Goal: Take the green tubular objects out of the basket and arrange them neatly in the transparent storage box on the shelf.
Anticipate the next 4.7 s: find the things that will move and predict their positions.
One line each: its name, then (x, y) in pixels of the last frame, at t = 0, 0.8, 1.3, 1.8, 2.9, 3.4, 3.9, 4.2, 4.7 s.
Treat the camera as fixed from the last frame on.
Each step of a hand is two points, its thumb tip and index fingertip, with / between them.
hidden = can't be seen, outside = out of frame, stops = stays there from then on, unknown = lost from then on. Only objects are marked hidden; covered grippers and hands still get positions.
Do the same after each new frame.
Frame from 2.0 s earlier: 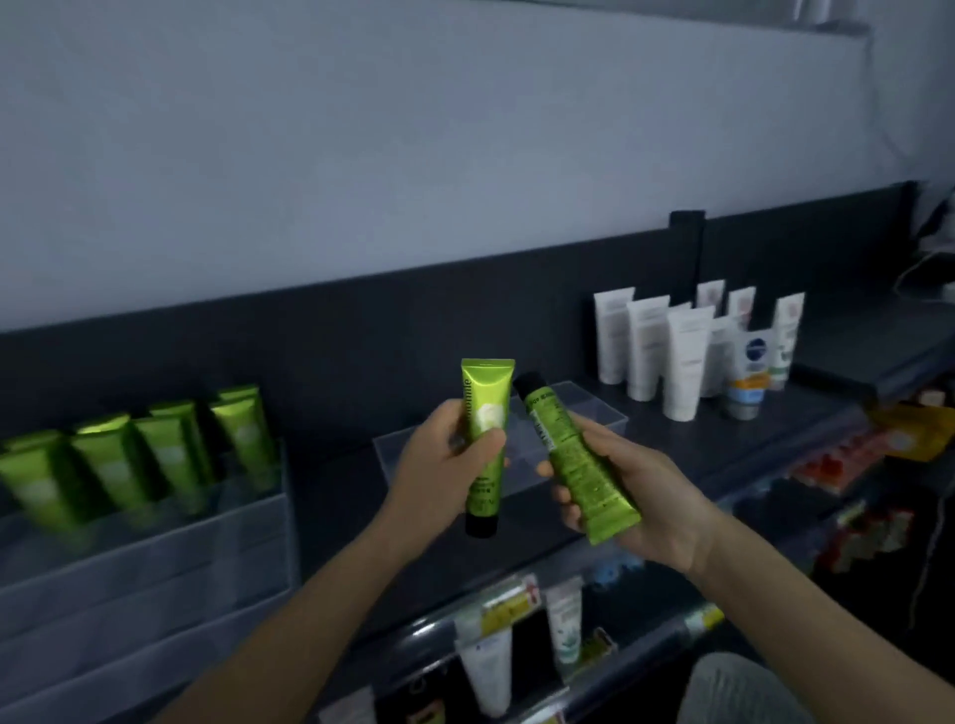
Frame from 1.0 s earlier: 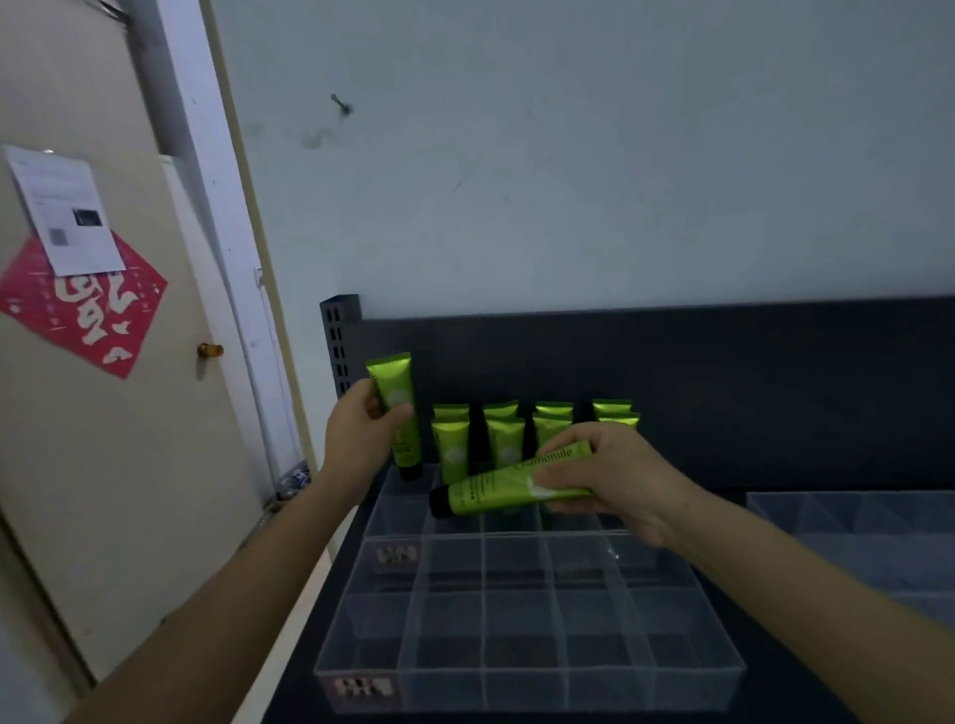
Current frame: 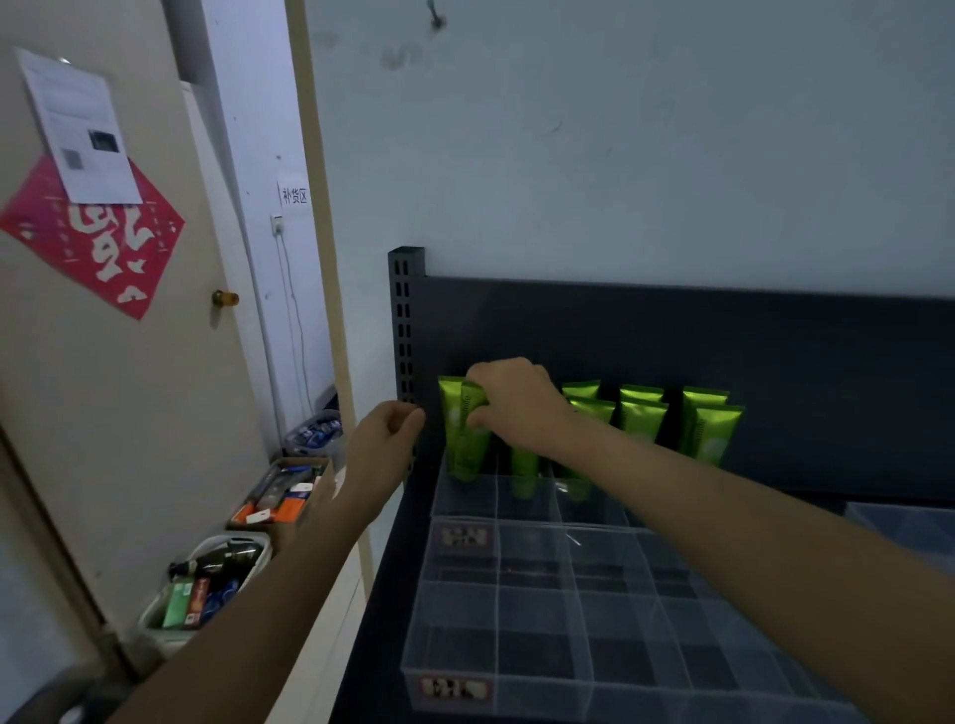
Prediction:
green tube with black cap: (473, 434) (457, 418) stops
left hand: (416, 411)/(419, 415) (506, 405)/(488, 371) outside outside outside outside outside outside outside
right hand: (468, 414)/(483, 402) (581, 414)/(579, 364) outside outside outside outside outside outside outside

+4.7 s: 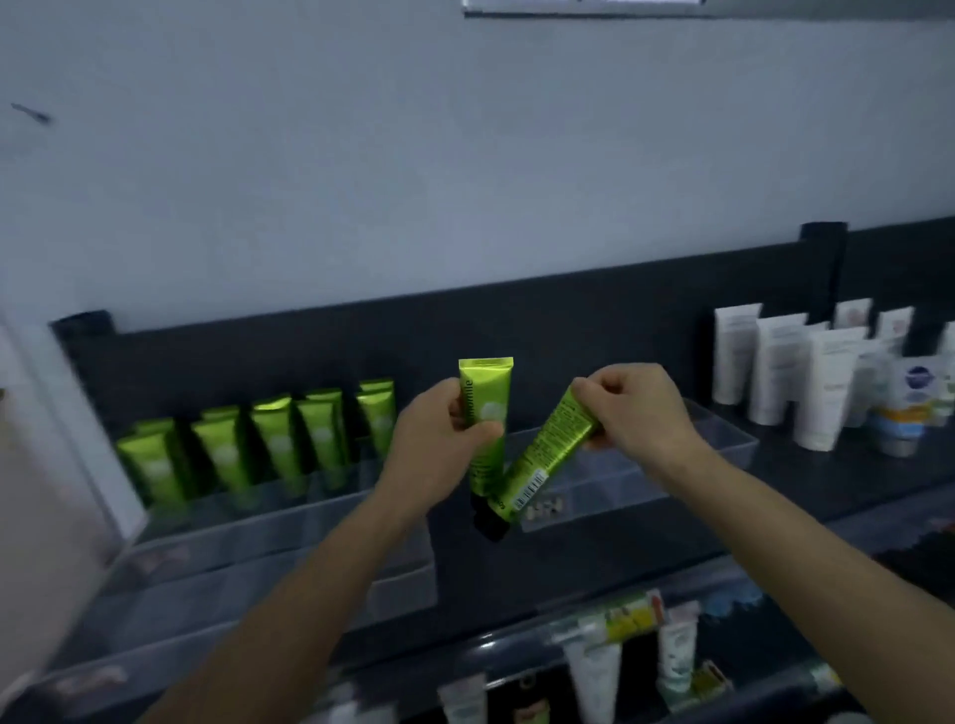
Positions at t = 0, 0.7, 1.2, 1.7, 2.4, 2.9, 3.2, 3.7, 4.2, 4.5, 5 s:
green tube with black cap: (485, 425) (142, 471) (142, 492) (139, 471) (142, 459) (142, 459) hidden hidden hidden hidden hidden
green tube with black cap: (540, 460) (248, 458) (186, 487) (141, 501) (133, 508) stops
left hand: (497, 426)/(488, 410) (154, 467)/(141, 455) (149, 498)/(142, 484) (118, 502)/(126, 485) (86, 488)/(67, 471) (343, 483)/(331, 442) (626, 557)/(610, 512) outside outside outside outside
right hand: (575, 380)/(580, 417) (297, 419)/(291, 433) (218, 442)/(214, 451) (146, 476)/(150, 465) (173, 471)/(175, 455) (406, 487)/(406, 466) (648, 563)/(647, 540) outside outside outside outside

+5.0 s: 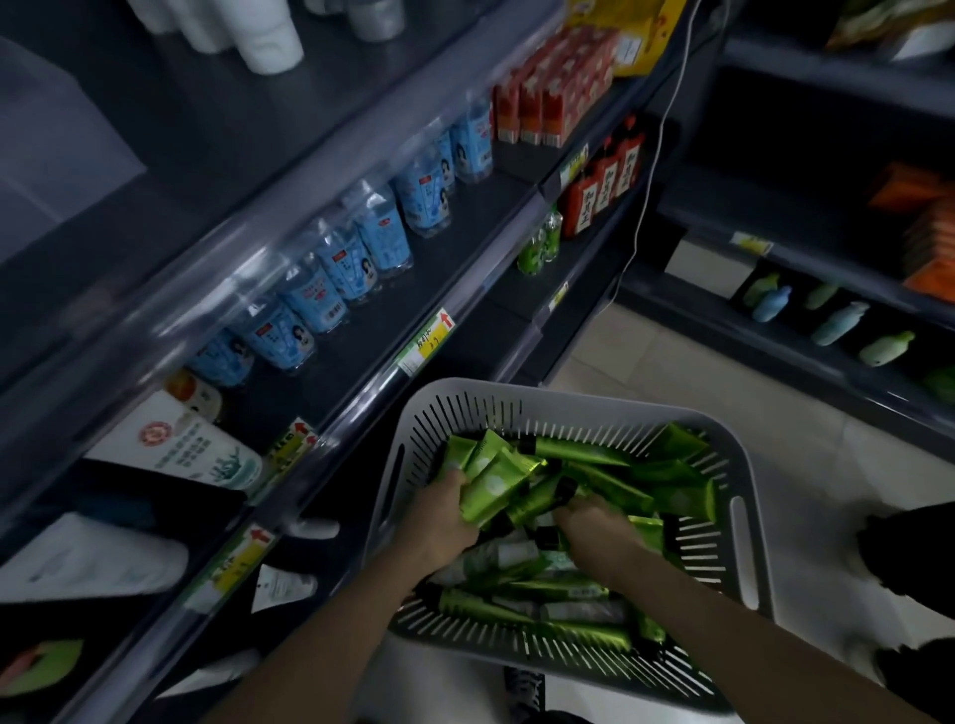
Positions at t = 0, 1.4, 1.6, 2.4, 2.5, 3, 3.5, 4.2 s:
right hand: (581, 538)/(563, 522) outside unknown

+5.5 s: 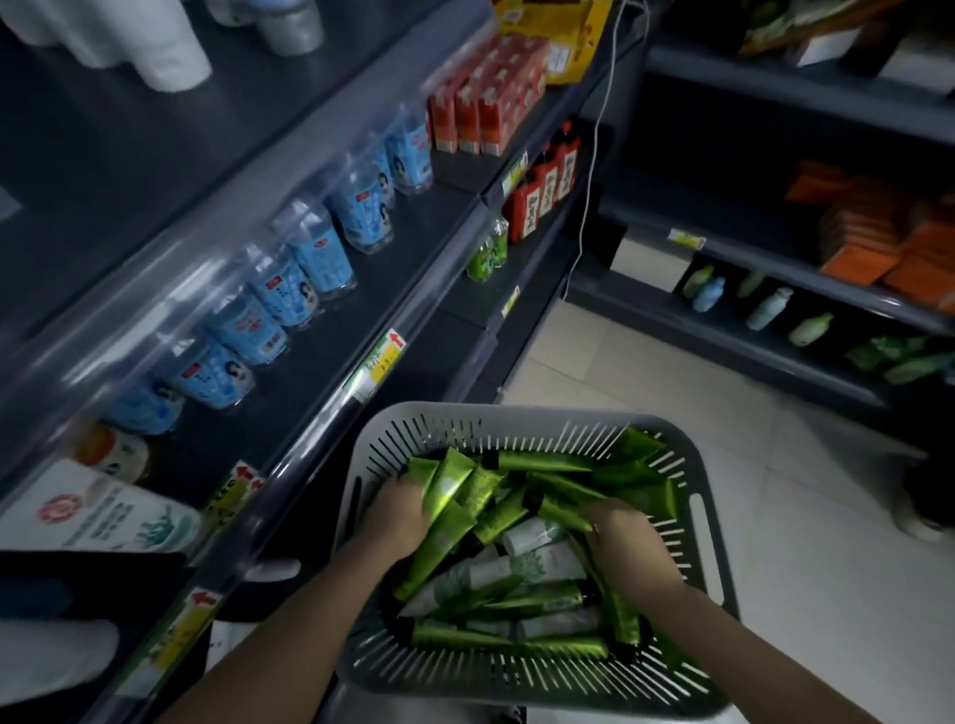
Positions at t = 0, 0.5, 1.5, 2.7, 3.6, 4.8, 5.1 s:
green tube with black cap: (419, 475) (453, 480) (316, 431) hidden hidden hidden hidden
left hand: (423, 503)/(424, 499) (424, 516)/(429, 486) (361, 401)/(326, 404) unknown
right hand: (599, 536)/(581, 534) (654, 501)/(635, 473) (470, 359)/(456, 367) unknown

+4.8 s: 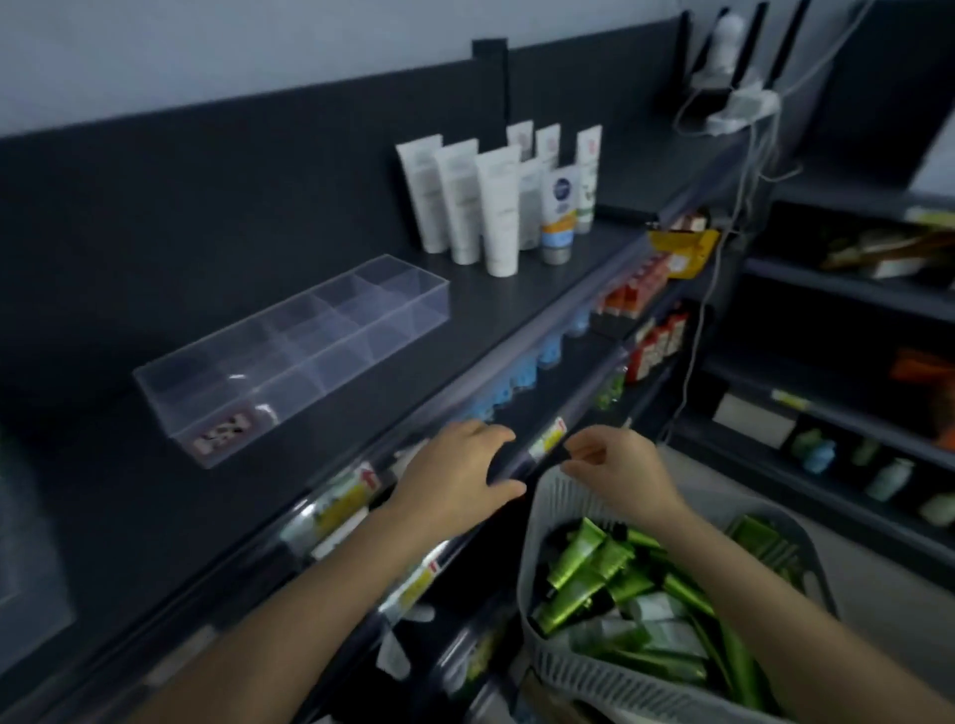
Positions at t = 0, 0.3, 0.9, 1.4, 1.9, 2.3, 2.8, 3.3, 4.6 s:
green tube with black cap: (576, 552) (576, 552) (588, 537) (584, 541) (566, 506) (555, 504) (535, 421) (331, 363) outside
green tube with black cap: (582, 587) (582, 587) (582, 587) (582, 587) (575, 588) (579, 573) (596, 442) (377, 372) outside
left hand: (528, 478)/(515, 422) (601, 512)/(588, 477) (579, 545)/(570, 546) (576, 544)/(576, 547) (569, 503)/(569, 500) (560, 501)/(559, 493) (538, 422)/(530, 415) (335, 354)/(326, 326) outside
right hand: (561, 461)/(566, 447) (678, 537)/(685, 540) (696, 590)/(698, 600) (648, 586)/(641, 593) (604, 569)/(596, 575) (597, 553)/(599, 560) (601, 393)/(600, 403) (380, 292)/(377, 308) outside

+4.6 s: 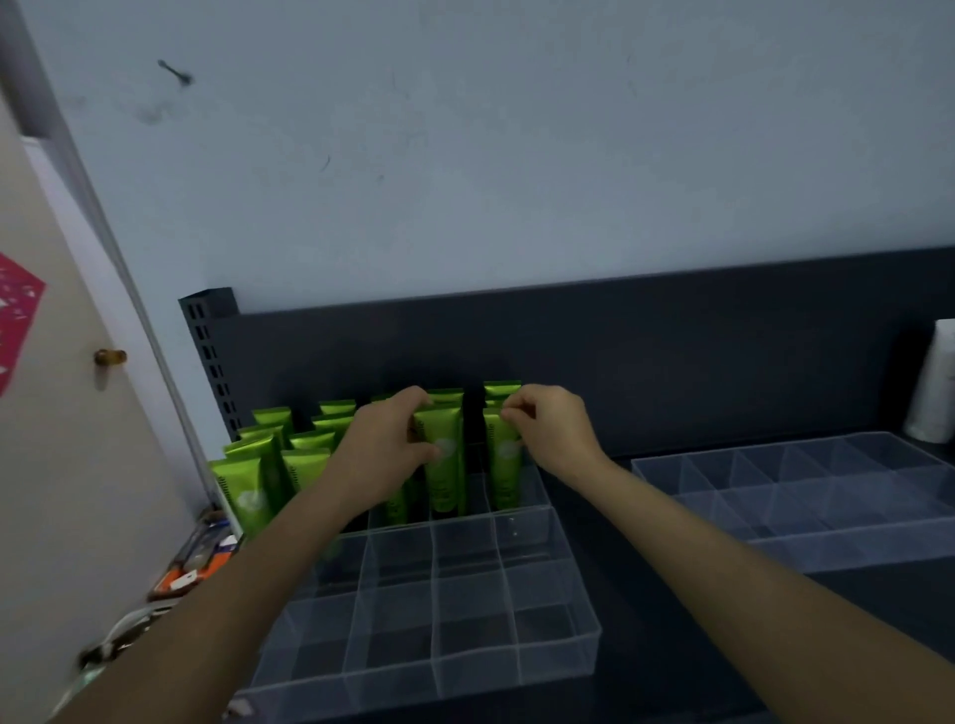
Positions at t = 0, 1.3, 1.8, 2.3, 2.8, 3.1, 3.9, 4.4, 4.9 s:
green tube with black cap: (442, 460) (426, 495) (404, 494) (395, 490) (386, 492) (390, 500) hidden hidden hidden
left hand: (443, 448)/(435, 414) (387, 441)/(401, 425) (400, 444)/(409, 439) (390, 440)/(400, 439) (375, 447)/(381, 442) (400, 465)/(393, 421) outside outside outside
right hand: (506, 406)/(501, 411) (555, 439)/(562, 404) (542, 453)/(546, 416) (525, 457)/(531, 425) (518, 462)/(524, 427) (526, 465)/(532, 429) outside outside outside

